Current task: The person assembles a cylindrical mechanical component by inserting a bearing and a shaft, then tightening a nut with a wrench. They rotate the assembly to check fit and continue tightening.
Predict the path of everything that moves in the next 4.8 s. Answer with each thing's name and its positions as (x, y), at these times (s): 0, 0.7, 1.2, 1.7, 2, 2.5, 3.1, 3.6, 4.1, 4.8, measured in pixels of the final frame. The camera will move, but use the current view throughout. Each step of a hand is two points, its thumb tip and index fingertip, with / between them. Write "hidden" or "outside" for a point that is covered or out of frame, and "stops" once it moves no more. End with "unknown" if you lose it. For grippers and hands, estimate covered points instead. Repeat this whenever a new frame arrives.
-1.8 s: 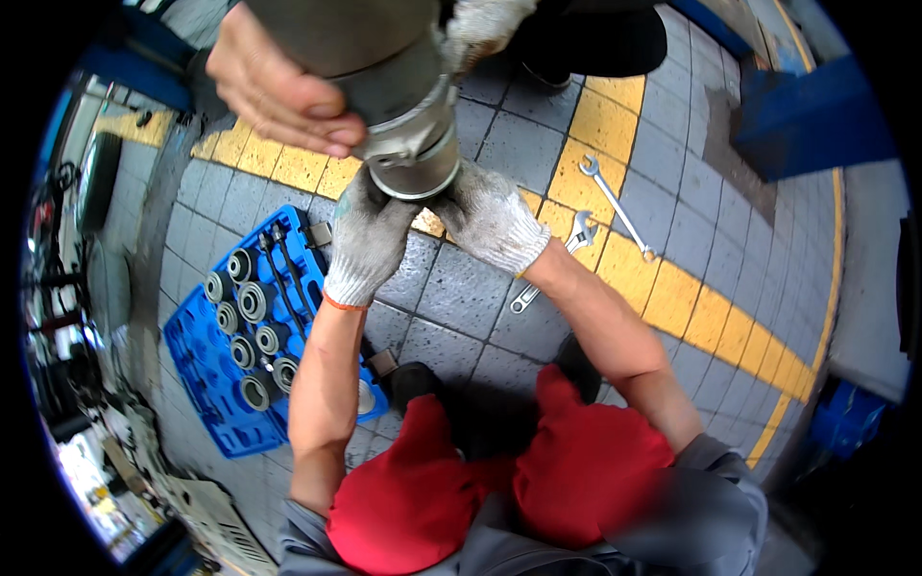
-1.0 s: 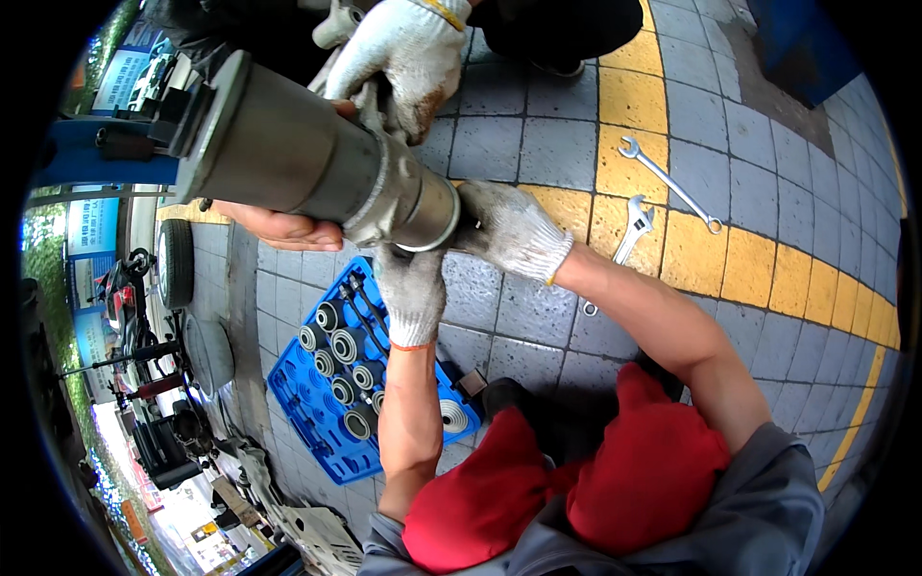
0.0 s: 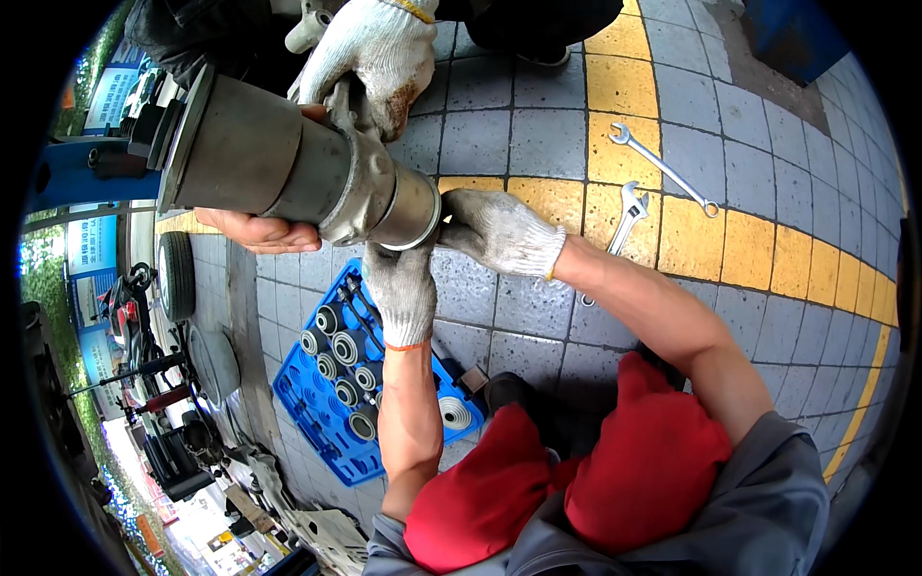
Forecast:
cylindrical metal press sleeve assembly with cast housing: (300, 166) (289, 166) (398, 170) (406, 120) (408, 114) (411, 115) (413, 118) (413, 112) (412, 109) (388, 133)
left hand: (427, 223)/(403, 204) (427, 221)/(402, 195) (427, 221)/(409, 195) (433, 214)/(411, 189) (435, 212)/(407, 191) (430, 213)/(395, 185) (426, 216)/(397, 188) (428, 215)/(405, 186) (434, 202)/(391, 180) (429, 221)/(402, 191)
right hand: (439, 236)/(439, 215) (437, 229)/(441, 214) (416, 262)/(420, 146) (415, 231)/(417, 151) (424, 221)/(419, 152) (419, 250)/(413, 147) (419, 255)/(404, 169) (416, 247)/(398, 166) (401, 233)/(390, 157) (398, 246)/(405, 135)

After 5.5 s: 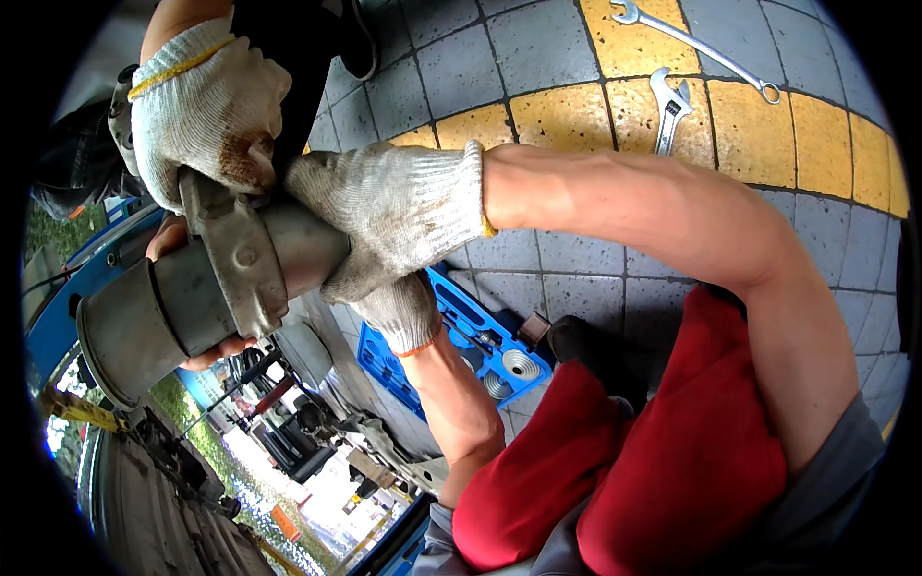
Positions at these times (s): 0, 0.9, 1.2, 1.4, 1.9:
right hand: (342, 285)/(308, 196) (353, 278)/(278, 187) (349, 282)/(285, 196) stops

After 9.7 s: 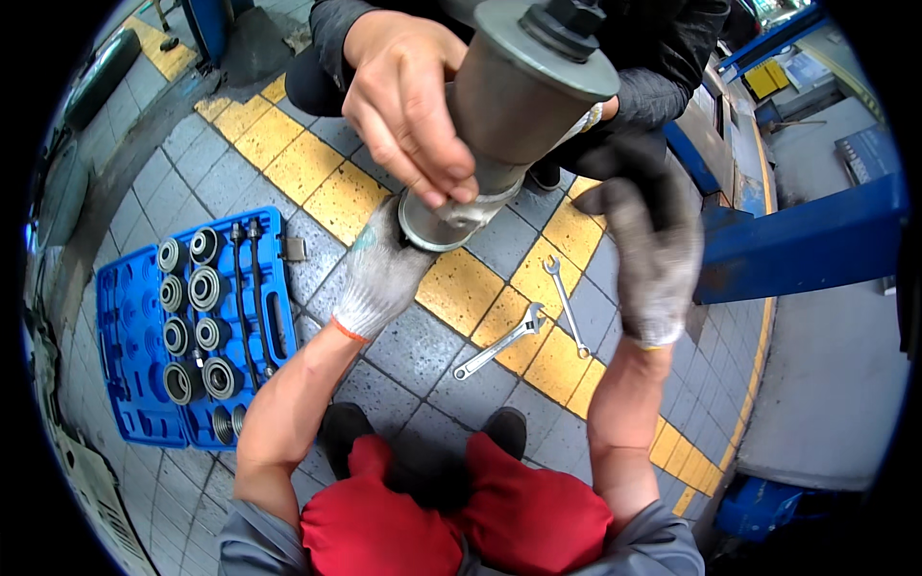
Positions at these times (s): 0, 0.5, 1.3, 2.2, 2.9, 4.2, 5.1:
cylindrical metal press sleeve assembly with cast housing: (497, 130) (553, 143) (561, 140) (564, 157) (565, 157) (599, 166) (594, 202)
left hand: (439, 235)/(427, 202) (444, 233)/(431, 200) (450, 230)/(433, 193) (458, 236)/(444, 199) (459, 236)/(442, 203) (481, 249)/(472, 219) (498, 279)/(470, 177)
right hand: (603, 187)/(620, 141) (513, 200)/(575, 68) (514, 200)/(579, 55) (655, 72)/(625, 33) (654, 56)/(639, 31) (678, 119)/(629, 64) (668, 130)/(679, 116)

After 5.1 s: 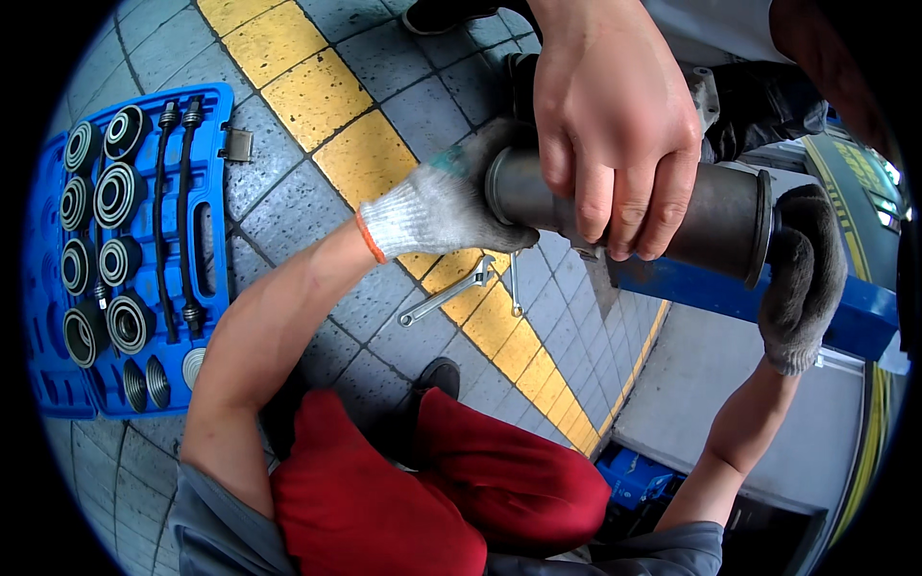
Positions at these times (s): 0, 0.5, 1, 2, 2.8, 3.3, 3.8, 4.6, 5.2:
cylindrical metal press sleeve assembly with cast housing: (641, 209) (661, 217) (655, 218) (666, 195) (616, 184) (628, 177) stops
adjustable wrench: (449, 294) (449, 294) (449, 294) (449, 294) (449, 294) (458, 283) (403, 314) (355, 249) (389, 290)
silver combination wrench: (514, 282) (514, 282) (514, 282) (514, 282) (521, 252) (514, 253) (664, 285) (795, 260) hidden
left hand: (529, 248)/(530, 128) (508, 235)/(513, 185) (513, 235)/(510, 189) (523, 238)/(540, 198) (481, 234)/(471, 181) (443, 305)/(446, 276) (400, 336)/(381, 316) (369, 266)/(347, 262) (441, 236)/(440, 257)
right hand: (774, 230)/(771, 211) (760, 241)/(769, 212) (761, 247)/(759, 204) (744, 207)/(757, 178) (520, 267)/(529, 254) (510, 268)/(511, 262) (643, 285)/(634, 273) (738, 229)/(744, 202) (784, 205)/(798, 175)

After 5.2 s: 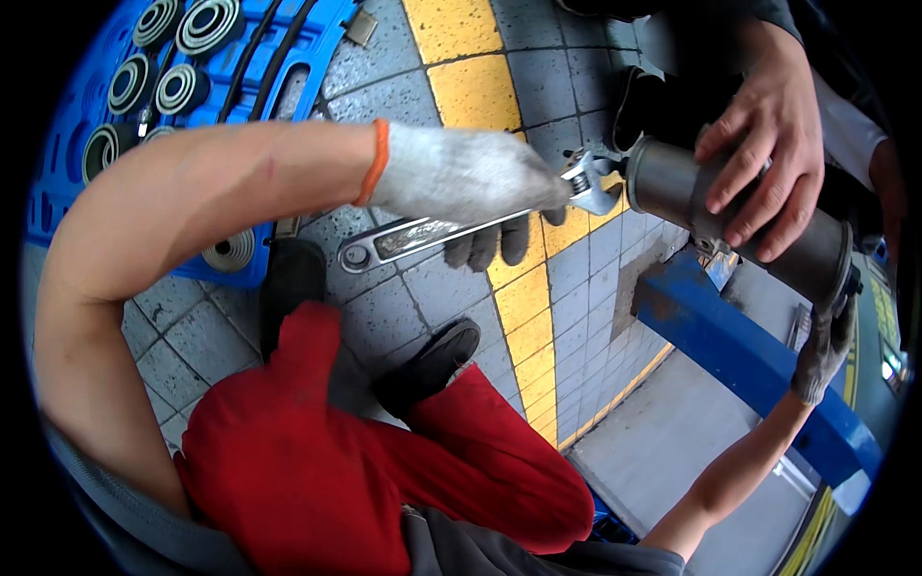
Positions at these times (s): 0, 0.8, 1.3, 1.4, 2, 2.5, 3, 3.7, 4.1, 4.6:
cylindrical metal press sleeve assembly with cast housing: (735, 213) (728, 215) (731, 210) (728, 207) (732, 231) (730, 235) (755, 241) (734, 215) (729, 229) (730, 214)
adjustable wrench: (483, 219) (498, 194) (490, 198) (489, 198) (479, 223) (480, 236) (495, 226) (476, 221) (494, 234) (475, 223)
silver combination wrench: hidden hidden (860, 289) (860, 286) (851, 295) (836, 330) (884, 333) (866, 310) (813, 380) (864, 323)
left hand: (565, 186)/(537, 208) (624, 120)/(604, 190) (606, 134)/(628, 177) (603, 132)/(622, 183) (611, 135)/(637, 196) (605, 142)/(618, 195) (622, 142)/(632, 220) (601, 116)/(610, 202) (609, 124)/(623, 181) (601, 116)/(615, 187)
right hand: (823, 299)/(842, 280) (798, 299)/(812, 275) (798, 273)/(816, 245) (794, 276)/(814, 243) (772, 330)/(806, 255) (788, 307)/(795, 279) (823, 339)/(841, 281) (799, 308)/(817, 239) (793, 311)/(781, 286) (801, 329)/(817, 238)

